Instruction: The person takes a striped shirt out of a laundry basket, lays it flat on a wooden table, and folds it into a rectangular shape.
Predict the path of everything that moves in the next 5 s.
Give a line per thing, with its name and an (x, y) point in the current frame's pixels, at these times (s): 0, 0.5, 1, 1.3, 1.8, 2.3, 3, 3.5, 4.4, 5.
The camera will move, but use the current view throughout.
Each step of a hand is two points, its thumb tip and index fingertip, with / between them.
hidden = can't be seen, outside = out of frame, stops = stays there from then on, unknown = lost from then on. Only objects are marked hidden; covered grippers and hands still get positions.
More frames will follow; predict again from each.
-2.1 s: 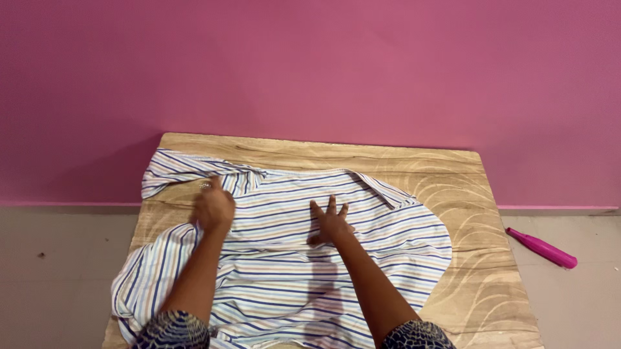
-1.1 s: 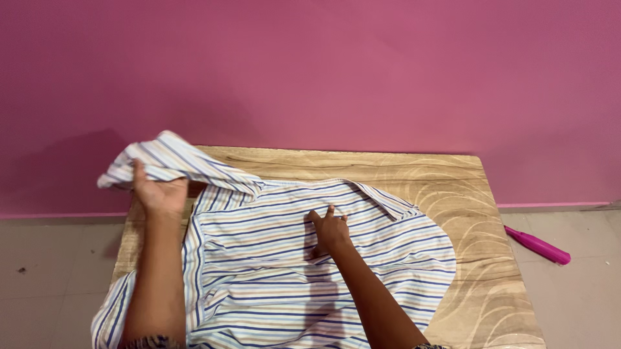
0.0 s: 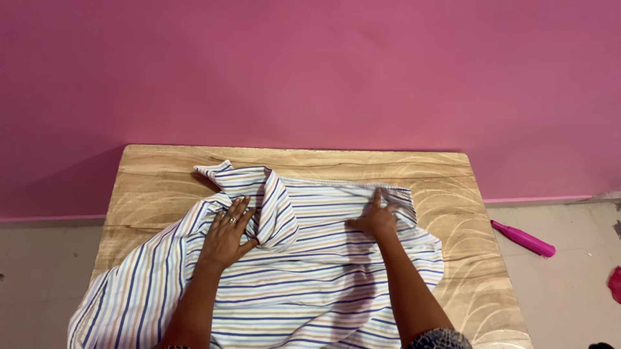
striped shirt: (277, 267) (274, 265) (271, 258) (277, 260) (273, 260) (270, 258) (268, 259) (270, 259) (269, 256) (279, 253)
left hand: (259, 241)/(252, 209) (237, 230)/(233, 213) (237, 215)/(222, 191) (205, 193)/(217, 190) (221, 204)/(228, 188) (191, 180)/(186, 166) (209, 215)/(207, 198) (182, 232)/(181, 220) (241, 213)/(237, 204) (384, 188)/(377, 188)
right hand: (347, 224)/(381, 190) (262, 182)/(287, 173) (343, 154)/(340, 144) (384, 163)/(380, 145) (369, 204)/(361, 209) (379, 184)/(381, 184) (393, 170)/(381, 162) (384, 185)/(378, 177) (399, 198)/(413, 189) (381, 191)/(390, 186)

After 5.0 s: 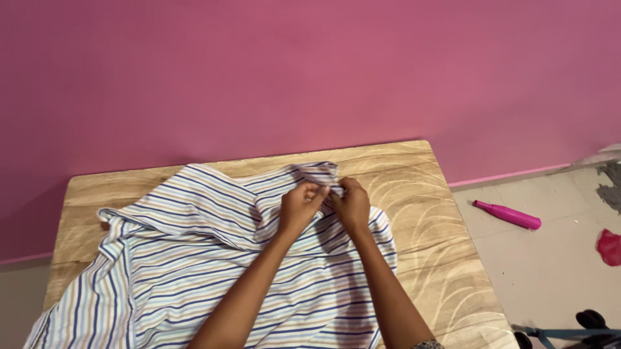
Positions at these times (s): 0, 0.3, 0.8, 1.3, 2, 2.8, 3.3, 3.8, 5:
striped shirt: (228, 271) (229, 263) (225, 258) (235, 257) (246, 269) (246, 264) (238, 253) (246, 261) (246, 260)
left hand: (327, 191)/(322, 192) (326, 165)/(321, 173) (307, 137)/(309, 146) (323, 135)/(325, 129) (233, 231)/(219, 216) (159, 208)/(163, 217) (125, 185)/(153, 180) (144, 233)/(144, 228) (117, 247)/(104, 234)
right hand: (331, 193)/(340, 187) (340, 198)/(344, 186) (377, 222)/(390, 222) (391, 210)/(392, 208) (347, 243)/(357, 217) (349, 180)/(335, 171) (374, 130)/(360, 114) (371, 202)/(361, 196) (223, 223)/(232, 193)

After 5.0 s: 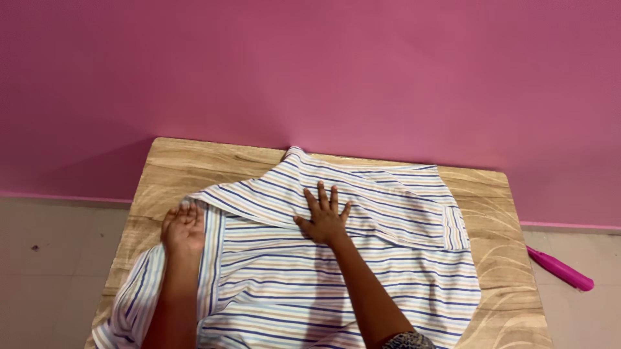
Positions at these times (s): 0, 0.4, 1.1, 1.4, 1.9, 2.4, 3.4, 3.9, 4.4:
striped shirt: (306, 260) (309, 258) (316, 251) (317, 245) (312, 239) (322, 239) (317, 240) stops
left hand: (191, 215)/(181, 199) (247, 202)/(238, 180) (299, 164)/(323, 145) (302, 159)/(315, 154) (312, 156)/(310, 155) (301, 188)/(293, 162) (293, 190)/(281, 164) stops
right hand: (294, 218)/(306, 189) (300, 217)/(312, 187) (378, 199)/(389, 192) (386, 208)/(396, 191) (450, 187)/(445, 185) (412, 197)/(427, 181) (297, 152)/(303, 142) (369, 190)/(390, 173) (392, 195)/(411, 179)

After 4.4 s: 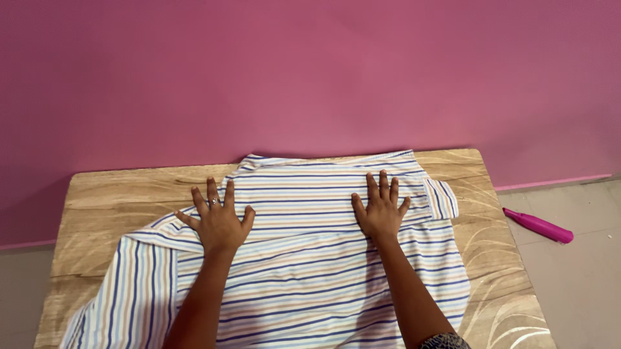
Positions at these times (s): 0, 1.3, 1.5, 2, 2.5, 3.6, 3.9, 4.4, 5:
striped shirt: (281, 260) (285, 285) (279, 284) (258, 293) (258, 284) (269, 312) (260, 292) (260, 289) (262, 303)
left hand: (248, 208)/(229, 182) (283, 263)/(272, 224) (285, 267)/(277, 240) (399, 298)/(387, 259) (359, 246)/(360, 244) (430, 290)/(419, 293) (408, 292)/(411, 297) (403, 297)/(404, 299) (423, 307)/(418, 298)
right hand: (354, 195)/(371, 175) (432, 284)/(469, 293) (427, 293)/(442, 290) (393, 256)/(398, 238) (415, 264)/(405, 278) (453, 298)/(437, 300) (445, 286)/(439, 286) (450, 272)/(444, 280) (452, 305)/(466, 302)

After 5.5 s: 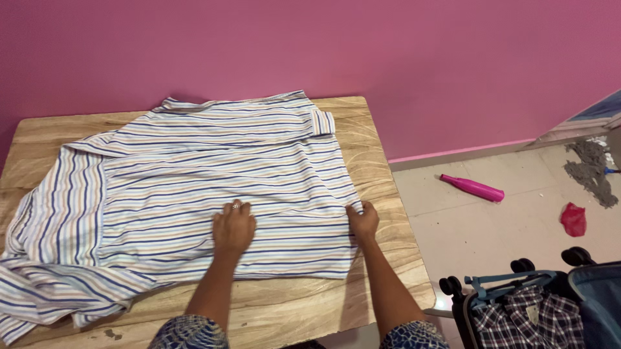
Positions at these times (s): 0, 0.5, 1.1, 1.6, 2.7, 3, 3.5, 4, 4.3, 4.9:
striped shirt: (184, 199) (195, 202) (200, 198) (204, 183) (212, 193) (213, 195) (213, 194) (221, 189) (215, 188) (225, 186)
left hand: (252, 217)/(248, 206) (225, 232)/(209, 211) (199, 217)/(186, 195) (199, 187)/(189, 165) (130, 265)/(120, 242) (111, 249)/(111, 232) (151, 207)/(149, 191) (93, 222)/(83, 208) (137, 165)/(139, 152) (175, 212)/(169, 198)
right hand: (348, 205)/(356, 205) (288, 202)/(293, 188) (283, 195)/(291, 174) (281, 176)/(291, 155) (263, 199)/(268, 179) (263, 202)/(267, 178) (184, 217)/(184, 211) (221, 200)/(224, 210) (193, 216)/(201, 163) (268, 141)/(265, 142)

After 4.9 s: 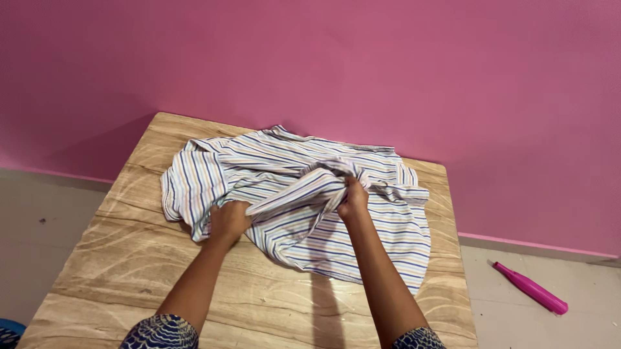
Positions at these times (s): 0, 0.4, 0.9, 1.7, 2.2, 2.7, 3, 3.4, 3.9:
left hand: (252, 218)/(250, 204) (225, 221)/(227, 202) (275, 238)/(282, 226) (257, 264)/(265, 253) (249, 264)/(258, 253) (245, 270)/(255, 258) (248, 254)/(244, 233) (238, 228)/(232, 233) (256, 236)/(258, 234)
right hand: (348, 177)/(343, 176) (359, 194)/(352, 190) (372, 170)/(357, 165) (391, 206)/(388, 208) (397, 229)/(390, 228) (396, 242)/(392, 246) (402, 242)/(396, 244) (408, 235)/(397, 222) (413, 229)/(401, 216)

